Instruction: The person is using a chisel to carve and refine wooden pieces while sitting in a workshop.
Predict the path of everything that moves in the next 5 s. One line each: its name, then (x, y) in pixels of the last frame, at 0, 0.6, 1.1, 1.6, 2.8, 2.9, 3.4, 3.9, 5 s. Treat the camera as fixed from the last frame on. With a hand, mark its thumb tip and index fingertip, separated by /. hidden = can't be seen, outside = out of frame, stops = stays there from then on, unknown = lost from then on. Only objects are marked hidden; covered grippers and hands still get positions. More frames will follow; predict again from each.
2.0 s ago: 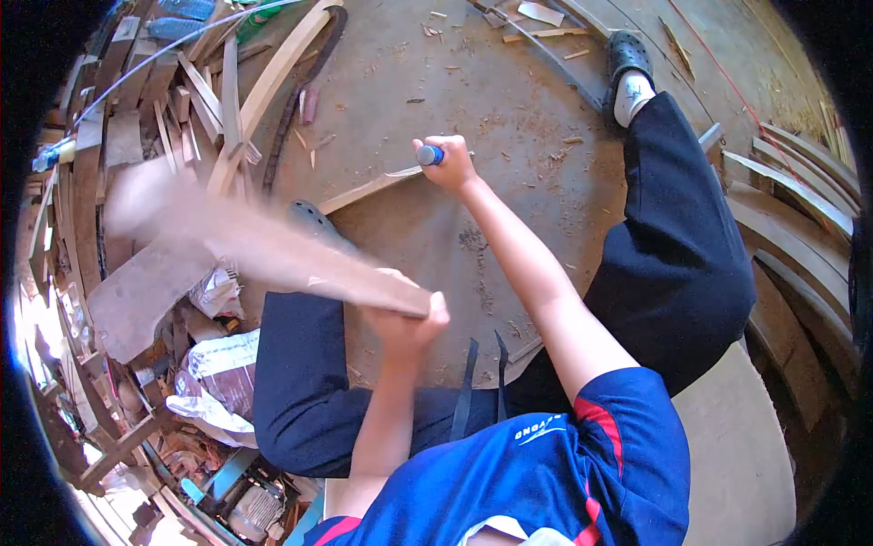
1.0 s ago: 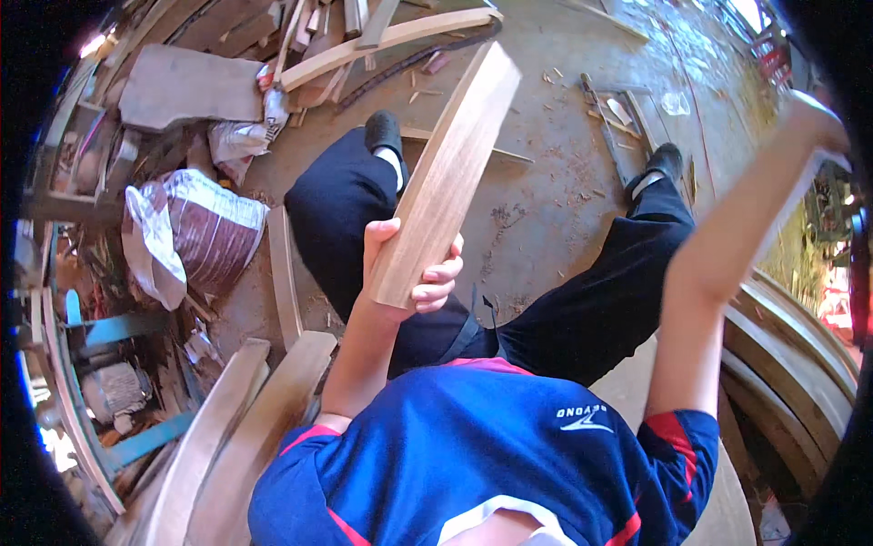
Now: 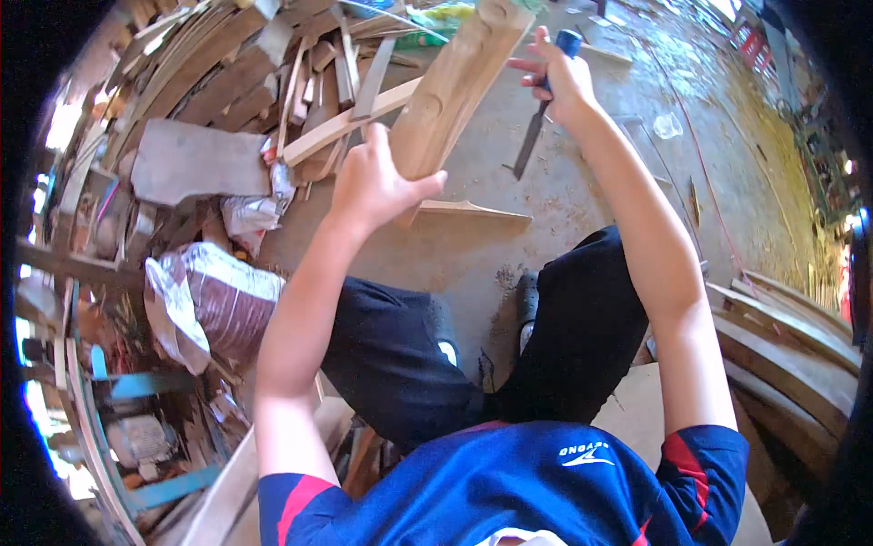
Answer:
wooden block with round recesses: (450, 96) (459, 113) (451, 117) (446, 126) (438, 115) stops
blue-handled chisel: (548, 93) (537, 107) (534, 110) (539, 124) (542, 110) stops
left hand: (440, 177)/(384, 135) (424, 204)/(388, 160) (417, 207)/(380, 165) (412, 210)/(378, 165) (398, 197)/(367, 155) (398, 196)/(366, 155) (395, 194)/(368, 154) (398, 195)/(373, 153) (401, 215)/(370, 161)
right hand: (536, 30)/(532, 52) (511, 55)/(523, 75) (505, 61)/(512, 77) (515, 57)/(514, 78) (505, 62)/(503, 70) (507, 61)/(504, 70) (505, 61)/(501, 70) (501, 69)/(512, 79) (500, 67)/(502, 80)

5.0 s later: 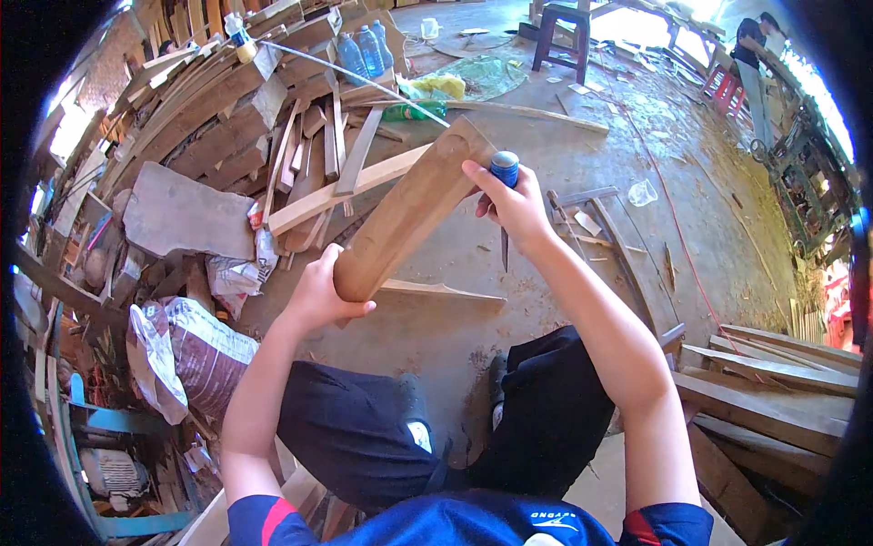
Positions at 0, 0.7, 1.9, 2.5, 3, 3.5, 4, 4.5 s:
wooden block with round recesses: (412, 207) (406, 197) (386, 345) stops
blue-handled chisel: (505, 205) (558, 207) (641, 289) (688, 475) (678, 466) (669, 308) (490, 262) (462, 287)
tapered carved wooden piece: (430, 289) (430, 289) (430, 289) (430, 289) (430, 289) (430, 289) (418, 281) (402, 295)
left hand: (373, 308)/(346, 253) (366, 277)/(319, 238) (365, 367)/(348, 346) outside outside (400, 300)/(388, 278) (388, 294)/(389, 285) (384, 353)/(372, 331)
right hand: (469, 167)/(472, 178) (530, 135)/(544, 174) (648, 328)/(647, 336) outside (714, 513)/(697, 519) (684, 377)/(669, 349) (465, 251)/(486, 266) (437, 284)/(451, 296)

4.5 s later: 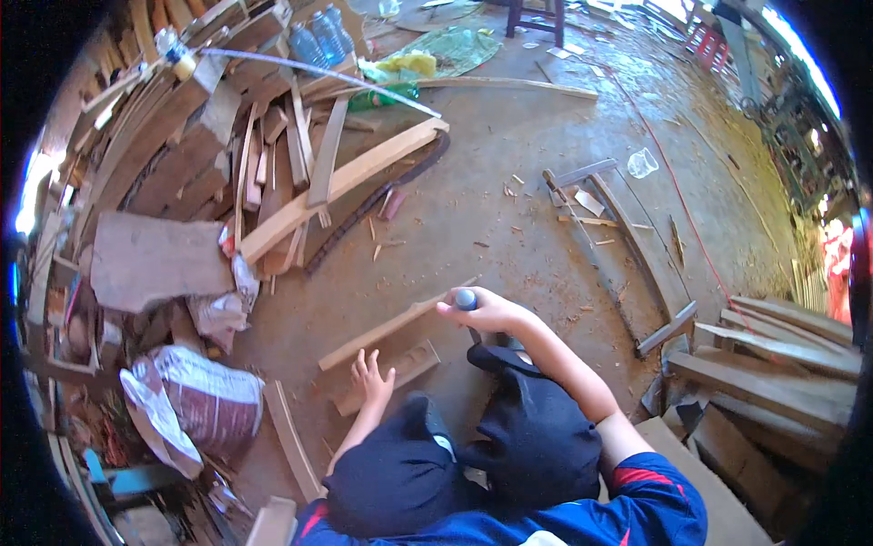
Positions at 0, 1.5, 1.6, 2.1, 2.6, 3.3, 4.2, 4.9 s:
wooden block with round recesses: (396, 375) (396, 375) (396, 375) (396, 377) (414, 353) (432, 278) (377, 247) (457, 294)
blue-handled chisel: (469, 311) (491, 266) (492, 265) (490, 268) (479, 262) (468, 254) (468, 263) hidden
left hand: (389, 373)/(373, 352) (379, 408)/(364, 378) (380, 408)/(364, 378) (375, 414)/(354, 391) (383, 412)/(381, 401) (426, 345)/(408, 322) (433, 352)/(402, 313) (447, 356)/(412, 332)
right hand: (441, 314)/(457, 320) (484, 266)/(487, 264) (485, 264)/(486, 264) (481, 270)/(483, 269) (466, 269)/(474, 268) (452, 257)/(463, 263) (451, 268)/(459, 273) (450, 273)/(452, 260)

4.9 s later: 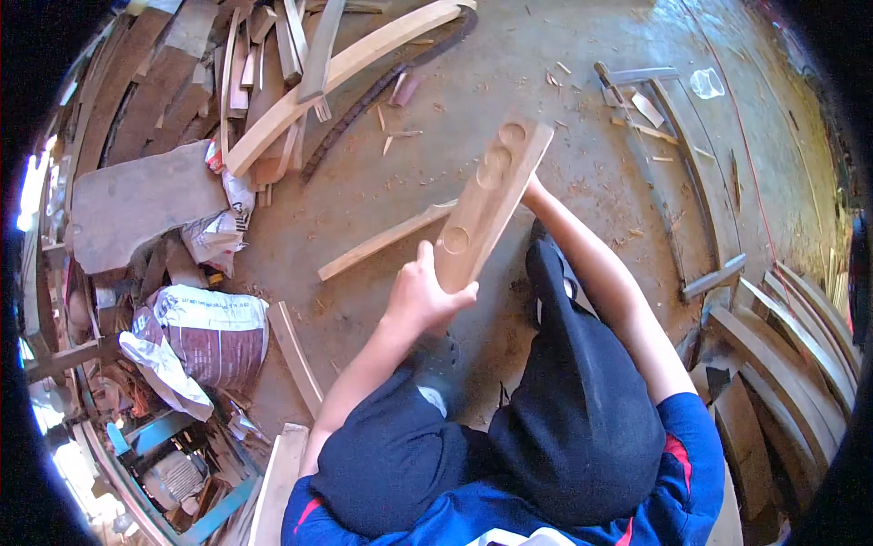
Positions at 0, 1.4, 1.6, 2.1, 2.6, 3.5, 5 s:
wooden block with round recesses: (488, 205) (455, 264) stops
blue-handled chisel: hidden (580, 178) (574, 174) (567, 174) (537, 166) (525, 163) (534, 176)
tapered carved wooden piece: (402, 229) (402, 229) (402, 229) (429, 236) (430, 235) (416, 241) (370, 294)
left hand: (472, 285)/(428, 249) (413, 269)/(401, 255) (394, 254)/(378, 224) (406, 270)/(387, 246) (409, 275)/(387, 245) (414, 273)/(388, 243) (437, 293)/(412, 263)
right hand: (479, 173)/(482, 156) (569, 151)/(583, 175) (559, 153)/(570, 168) (548, 153)/(556, 167) (514, 153)/(521, 166) (501, 148)/(511, 161) (525, 146)/(531, 171)

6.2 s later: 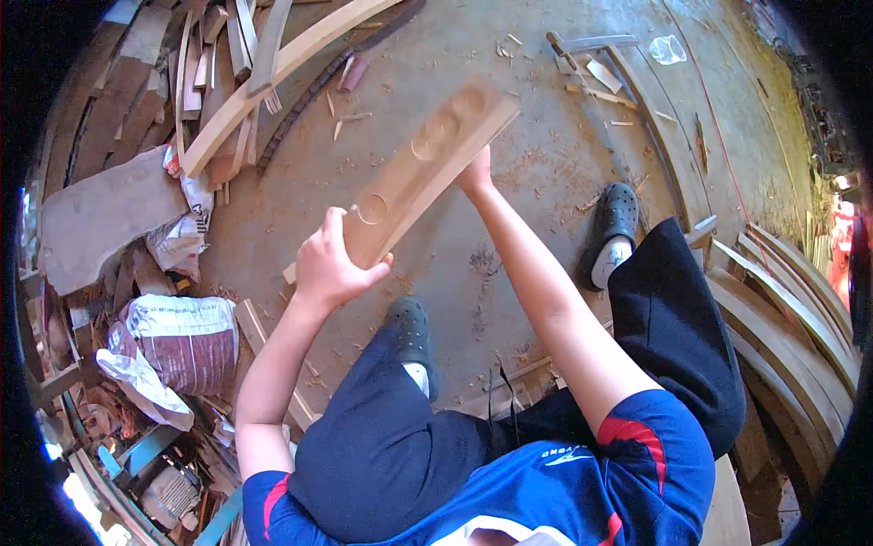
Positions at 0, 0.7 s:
wooden block with round recesses: (423, 171) (401, 102)
left hand: (389, 258)/(347, 217) (411, 250)/(366, 211)

